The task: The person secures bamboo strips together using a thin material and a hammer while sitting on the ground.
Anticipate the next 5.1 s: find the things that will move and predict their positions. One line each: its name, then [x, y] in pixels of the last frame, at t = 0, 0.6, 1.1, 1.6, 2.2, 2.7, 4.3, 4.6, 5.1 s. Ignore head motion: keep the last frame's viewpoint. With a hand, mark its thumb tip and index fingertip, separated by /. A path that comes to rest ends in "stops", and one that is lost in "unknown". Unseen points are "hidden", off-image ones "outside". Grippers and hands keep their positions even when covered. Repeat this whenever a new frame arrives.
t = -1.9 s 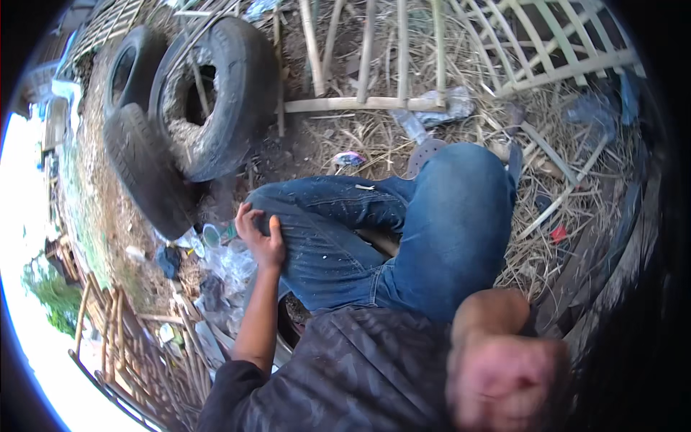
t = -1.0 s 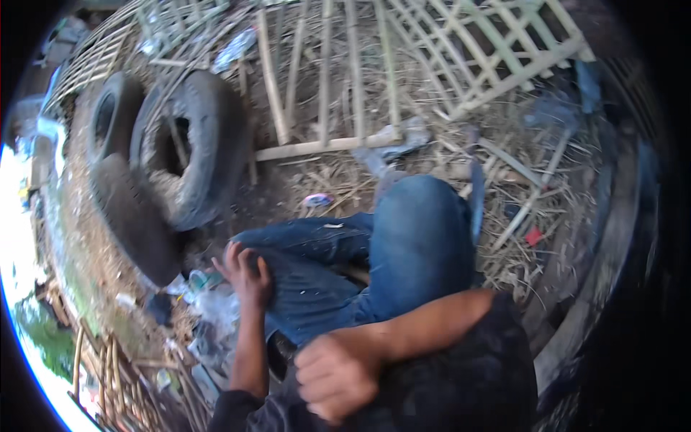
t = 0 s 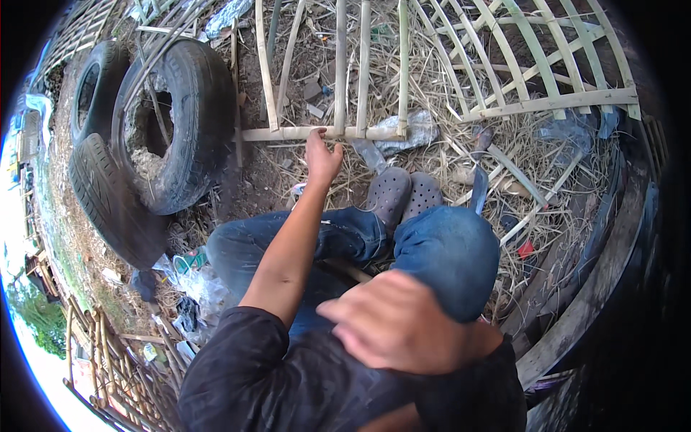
left hand: [338, 147]/[323, 132] [277, 215]/[258, 199] [246, 243]/[235, 238] [244, 243]/[235, 240] [315, 142]/[316, 146] [326, 134]/[338, 139] [344, 148]/[340, 123] [343, 157]/[342, 125] [336, 159]/[322, 132]
right hand: [346, 338]/[335, 312] outside outside outside [435, 149]/[426, 113] [428, 162]/[424, 125] [381, 156]/[391, 118] [388, 155]/[407, 122] [385, 153]/[398, 129]

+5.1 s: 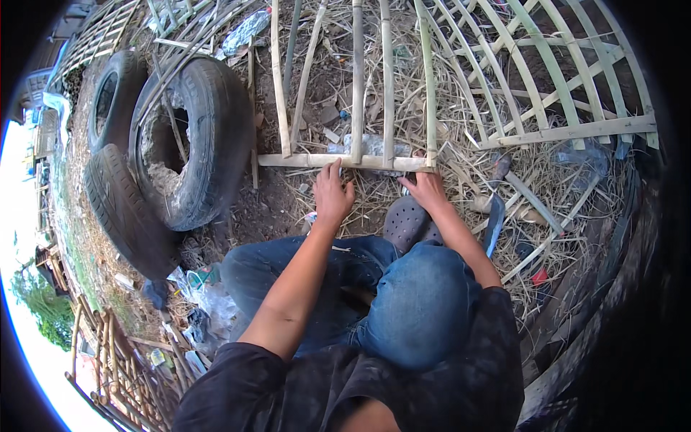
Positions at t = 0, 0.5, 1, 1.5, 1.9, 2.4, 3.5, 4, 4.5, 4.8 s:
left hand: [348, 186]/[335, 159] [340, 179]/[337, 152] [353, 193]/[335, 160] [356, 191]/[349, 156] [350, 185]/[353, 155] [352, 189]/[355, 157] [363, 183]/[363, 153] [241, 280]/[212, 266] [240, 296]/[243, 300] [238, 298]/[243, 303]
right hand: [398, 181]/[412, 155] [390, 189]/[407, 153] [394, 179]/[405, 153] [400, 184]/[408, 170] [404, 198]/[407, 176] [420, 196]/[420, 153] [470, 220]/[480, 175] [461, 290]/[474, 231] [463, 296]/[479, 238] [446, 294]/[462, 239]

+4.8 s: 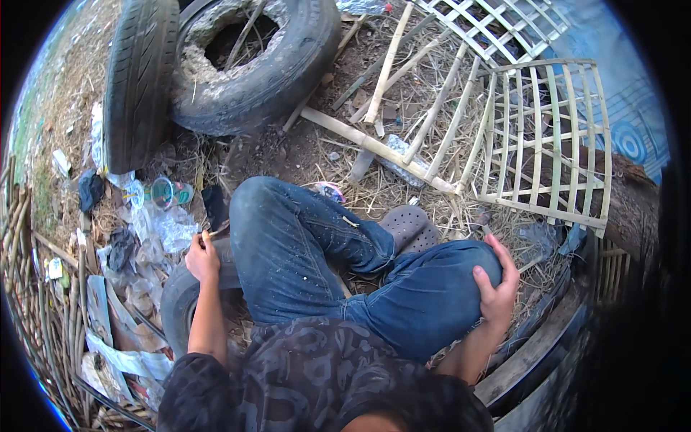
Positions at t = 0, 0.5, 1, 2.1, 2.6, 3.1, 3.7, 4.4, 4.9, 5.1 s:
left hand: [207, 231]/[205, 240] [273, 72]/[264, 68] [321, 33]/[302, 19] [326, 34]/[303, 19] [326, 41]/[307, 22] unknown
right hand: [477, 270]/[493, 237] [474, 261]/[475, 226] [434, 86]/[432, 87] [425, 70]/[408, 60] [424, 66]/[412, 53] [436, 63]/[431, 48] [439, 59]/[438, 42] [415, 73]/[402, 60] [446, 67]/[446, 60] [447, 65]/[447, 61]

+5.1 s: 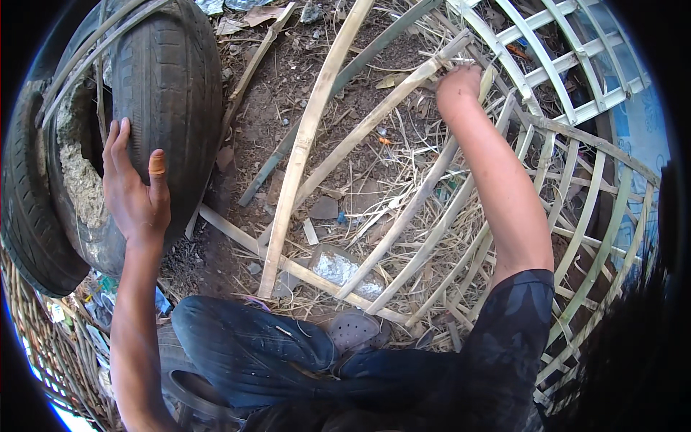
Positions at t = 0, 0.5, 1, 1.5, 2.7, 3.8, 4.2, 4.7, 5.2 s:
small nail: hidden hidden hidden hidden hidden hidden hidden [455, 405] [459, 419]
left hand: [157, 146]/[123, 116] [152, 145]/[123, 116] [145, 142]/[119, 116] [147, 143]/[120, 116] [149, 141]/[121, 114] [157, 124]/[130, 97] [154, 113]/[114, 95] [204, 334]/[175, 308] [155, 407]/[127, 385]
right hand: [450, 86]/[451, 73] [425, 69]/[418, 58] [435, 55]/[430, 36] [442, 121]/[433, 106] [403, 81]/[401, 72] [425, 125]/[428, 113] [385, 248]/[392, 238] [451, 406]/[460, 404] [453, 419]/[457, 417]

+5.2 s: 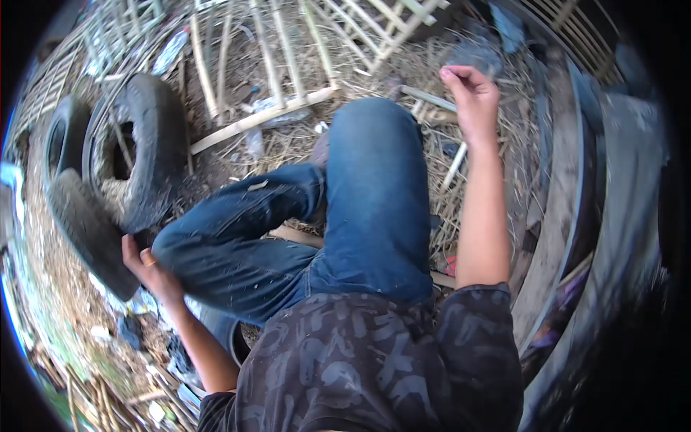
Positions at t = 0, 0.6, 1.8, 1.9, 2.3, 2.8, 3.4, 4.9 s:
small nail: [445, 69] [433, 155] [288, 109] [291, 109] [293, 111] [322, 124] [347, 119] [340, 100]
left hand: [144, 247]/[127, 234] [184, 208]/[160, 195] [279, 139]/[270, 110] [286, 142]/[279, 111] [266, 138]/[251, 121] [280, 149]/[270, 142] [304, 149]/[300, 135] [318, 138]/[307, 99]
right hand: [441, 75]/[442, 71] [433, 152]/[435, 151] [293, 111]/[290, 107] [295, 111]/[292, 107] [297, 113]/[293, 109] [328, 127]/[321, 123] [348, 123]/[344, 119] [343, 108]/[339, 94]

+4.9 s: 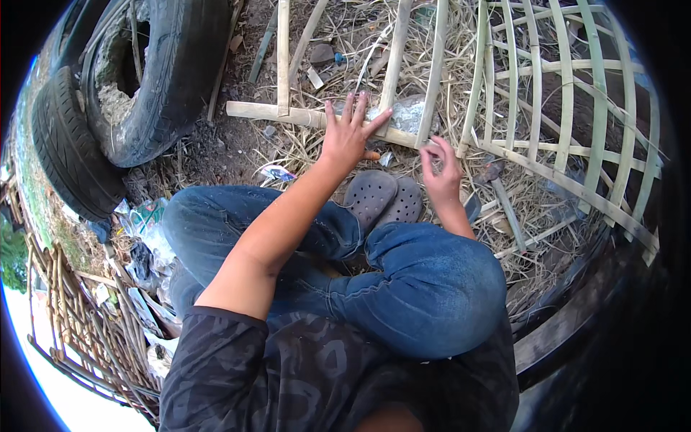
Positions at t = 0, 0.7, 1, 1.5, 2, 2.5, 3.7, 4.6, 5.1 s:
small nail: [428, 143] [380, 133] [376, 130] [374, 130] [370, 135] [373, 136] [376, 133] stops
left hand: [375, 158]/[391, 109] [365, 154]/[387, 110] [366, 154]/[384, 111] [364, 154]/[381, 111] [362, 151]/[379, 113] [365, 145]/[370, 103] [360, 151]/[378, 104] [359, 152]/[376, 104] [373, 141]/[376, 127]
right hand: [424, 153]/[431, 136] [384, 138]/[384, 134] [381, 137]/[379, 130] [376, 142]/[378, 136] [371, 145]/[372, 138] [377, 142]/[376, 138] [377, 141]/[377, 138] stops

